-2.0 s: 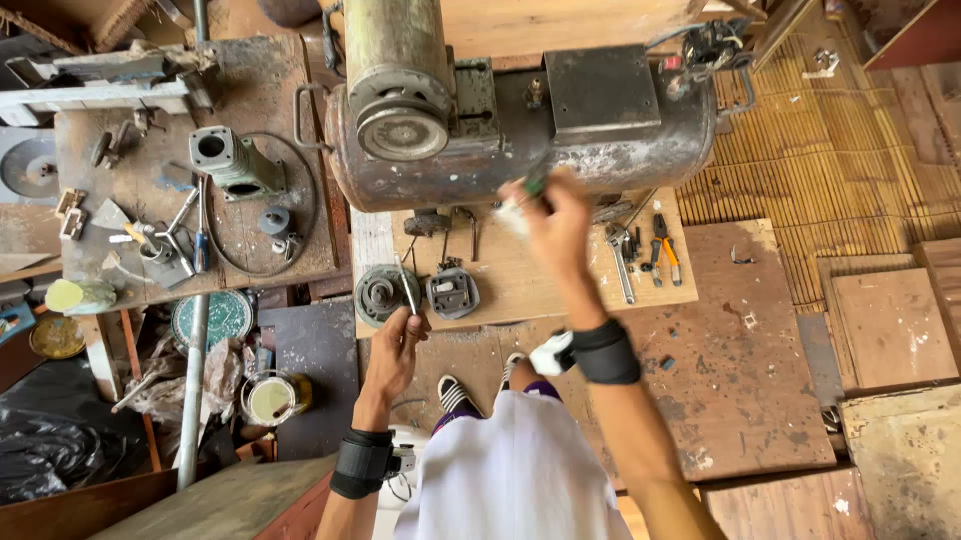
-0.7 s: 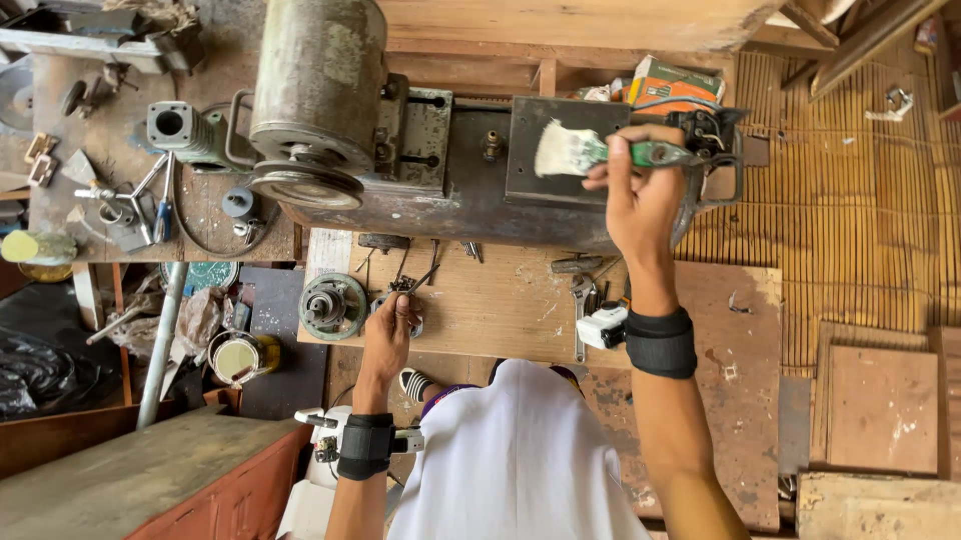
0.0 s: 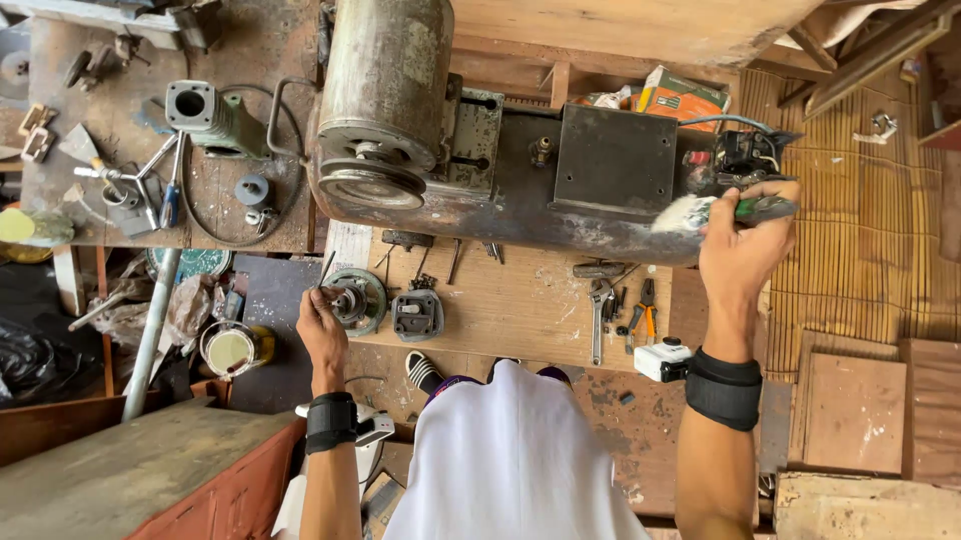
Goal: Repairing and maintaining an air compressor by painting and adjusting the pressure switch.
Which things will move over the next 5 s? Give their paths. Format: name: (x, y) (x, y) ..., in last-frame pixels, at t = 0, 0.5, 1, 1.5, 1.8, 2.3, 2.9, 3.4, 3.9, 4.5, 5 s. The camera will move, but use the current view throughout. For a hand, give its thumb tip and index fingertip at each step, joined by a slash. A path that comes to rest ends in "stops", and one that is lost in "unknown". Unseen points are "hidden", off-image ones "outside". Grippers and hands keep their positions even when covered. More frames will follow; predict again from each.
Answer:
green-handled paintbrush: (718, 213) (641, 156) (708, 216) (588, 140) (597, 213) (554, 123) (524, 121) (553, 188) (533, 255) (492, 251) (485, 204)
metal hex key: (326, 272) (331, 277) (336, 272) (337, 272) (328, 267) (332, 265) (333, 266) (335, 265) (339, 265) stops
left hand: (316, 289)/(334, 292) (323, 291)/(336, 297) (331, 286)/(340, 295) (332, 285)/(340, 295) (326, 281)/(334, 296) (328, 276)/(336, 285) (330, 277)/(335, 287) (331, 277)/(336, 286) (334, 274)/(338, 283) (335, 270)/(340, 281) (339, 267)/(342, 277)
right hand: (729, 188)/(742, 198) (641, 158)/(657, 153) (739, 203)/(752, 204) (578, 152)/(589, 129) (598, 208)/(603, 196) (560, 109)/(573, 106) (522, 107)/(539, 108) (574, 174)/(579, 179) (544, 251)/(552, 253) (488, 264)/(494, 256) (454, 225)/(470, 220)

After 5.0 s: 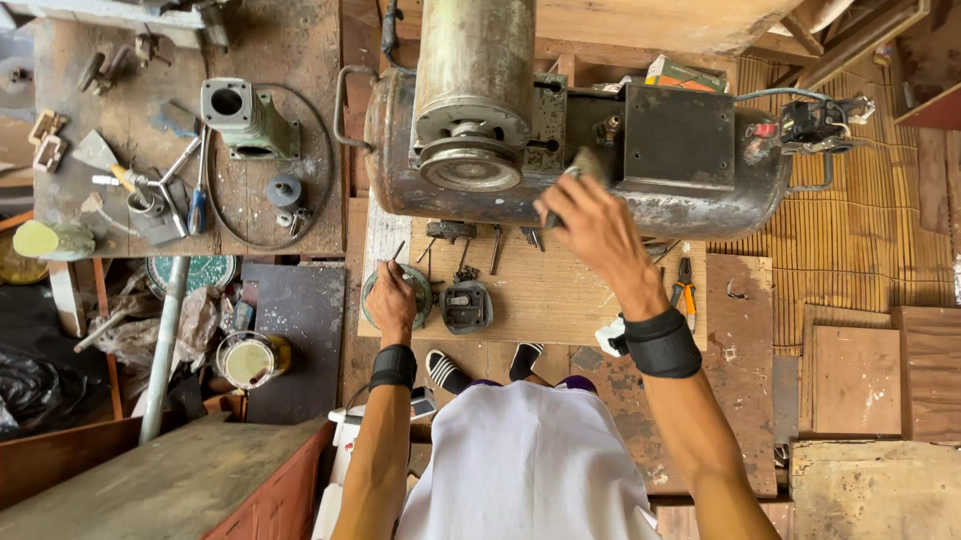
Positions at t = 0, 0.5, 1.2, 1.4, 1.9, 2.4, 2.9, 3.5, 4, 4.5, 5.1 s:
green-handled paintbrush: (574, 180) (621, 209) (731, 229) (810, 214) (855, 159) (942, 130) (871, 123) (827, 248) (650, 281) (567, 280) (554, 284)
metal hex key: (396, 253) (394, 248) (404, 245) (411, 244) (462, 301) (519, 360) (521, 351) (572, 303) (586, 314) stops
left hand: (394, 261)/(395, 272) (392, 256)/(392, 270) (392, 250)/(392, 262) (392, 251)/(395, 262) (425, 298)/(427, 301) (471, 359)/(478, 361) (486, 361)/(490, 366) (563, 328)/(555, 325) (564, 321)/(568, 313) (439, 340)/(438, 331) (227, 334)/(223, 325)
right hand: (542, 203)/(557, 197) (637, 208)/(635, 203) (736, 244)/(758, 244) (807, 226)/(833, 226) (839, 164)/(850, 156) (925, 135)/(935, 132) (845, 113)/(858, 111) (808, 234)/(802, 228) (630, 305)/(610, 299) (574, 307)/(549, 306) (466, 301)/(465, 293)

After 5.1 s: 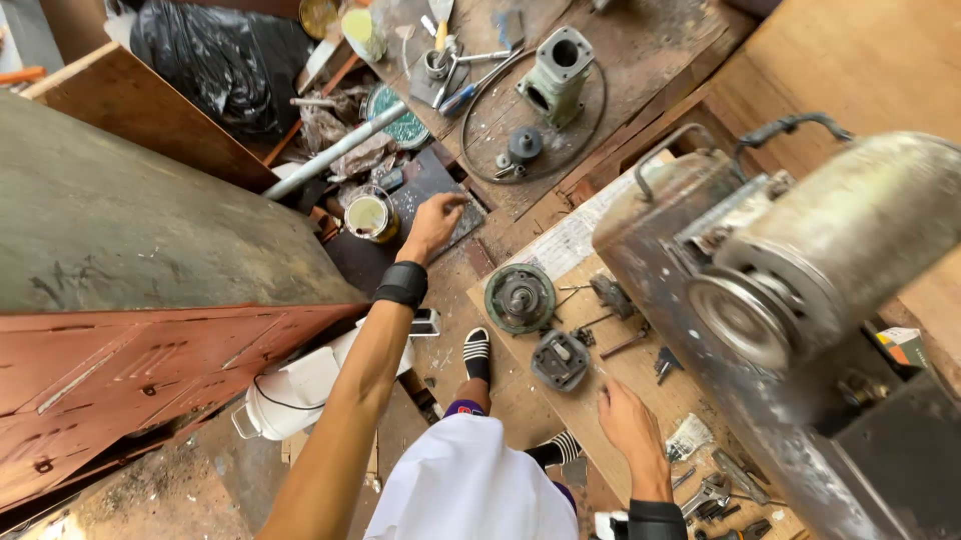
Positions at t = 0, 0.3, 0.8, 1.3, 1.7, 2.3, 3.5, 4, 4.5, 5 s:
blue-handled screwdriver: (473, 89) (473, 89) (473, 89) (533, 102) (581, 243) outside outside outside hidden hidden
left hand: (461, 209)/(465, 201) (458, 170)/(456, 151) (476, 167)/(473, 142) (485, 154)/(480, 132) (481, 230)/(474, 207) outside outside outside outside outside
right hand: (603, 396)/(606, 388) (535, 328)/(545, 312) (515, 365)/(533, 346) (542, 351)/(545, 345) (568, 383)/(571, 371) outside outside outside outside outside

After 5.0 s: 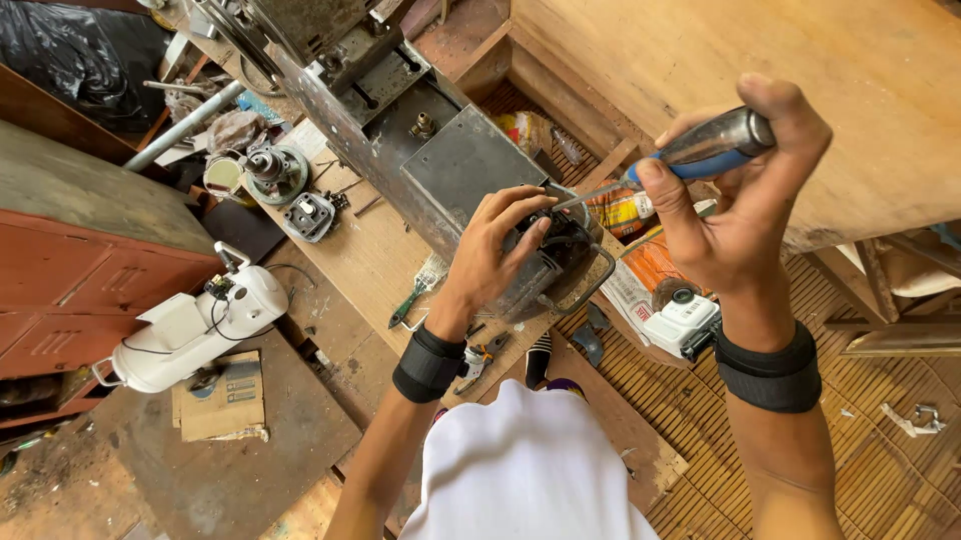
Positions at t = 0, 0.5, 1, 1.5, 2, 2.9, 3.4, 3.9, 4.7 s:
blue-handled screwdriver: (649, 171) (628, 156) (594, 159) (590, 166) (591, 151) (614, 161) (605, 173) (594, 188) (587, 199)
left hand: (547, 227)/(551, 200) (550, 214)/(559, 196) (554, 213)/(558, 196) (552, 218)/(557, 199) (556, 213)/(556, 196) (554, 211)/(547, 192) (556, 219)/(552, 204) (562, 244)/(553, 222) (561, 246)/(568, 218)
right hand: (646, 166)/(752, 104) (638, 152)/(699, 80) (615, 131)/(615, 91) (574, 127)/(615, 100) (586, 114)/(618, 66) (635, 171)/(636, 113) unknown

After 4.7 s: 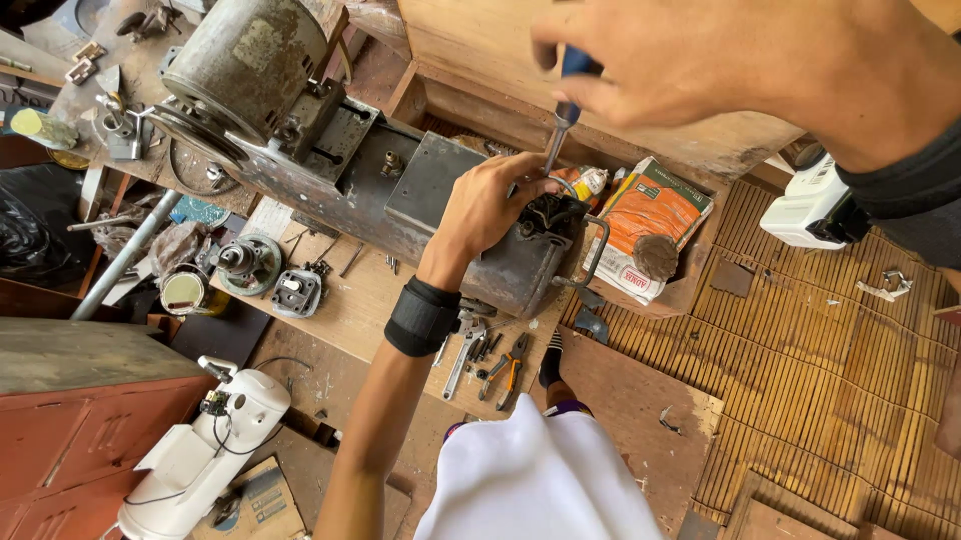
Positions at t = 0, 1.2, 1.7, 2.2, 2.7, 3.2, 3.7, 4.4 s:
blue-handled screwdriver: (568, 105) (578, 116) (579, 116) (577, 115) (584, 111) (624, 136) (612, 214) (572, 256)
left hand: (555, 188)/(548, 162) (560, 174)/(541, 158) (555, 180)/(548, 157) (535, 202)/(532, 185) (530, 194)/(524, 180) (505, 200)/(507, 193) (462, 282)/(471, 263) (466, 342)/(473, 336)
right hand: (560, 92)/(566, 62) (553, 109)/(588, 61) (586, 115)/(560, 88) (563, 114)/(586, 66) (588, 109)/(598, 56) (631, 123)/(655, 70) (629, 217)/(632, 177) (577, 264)/(580, 234)

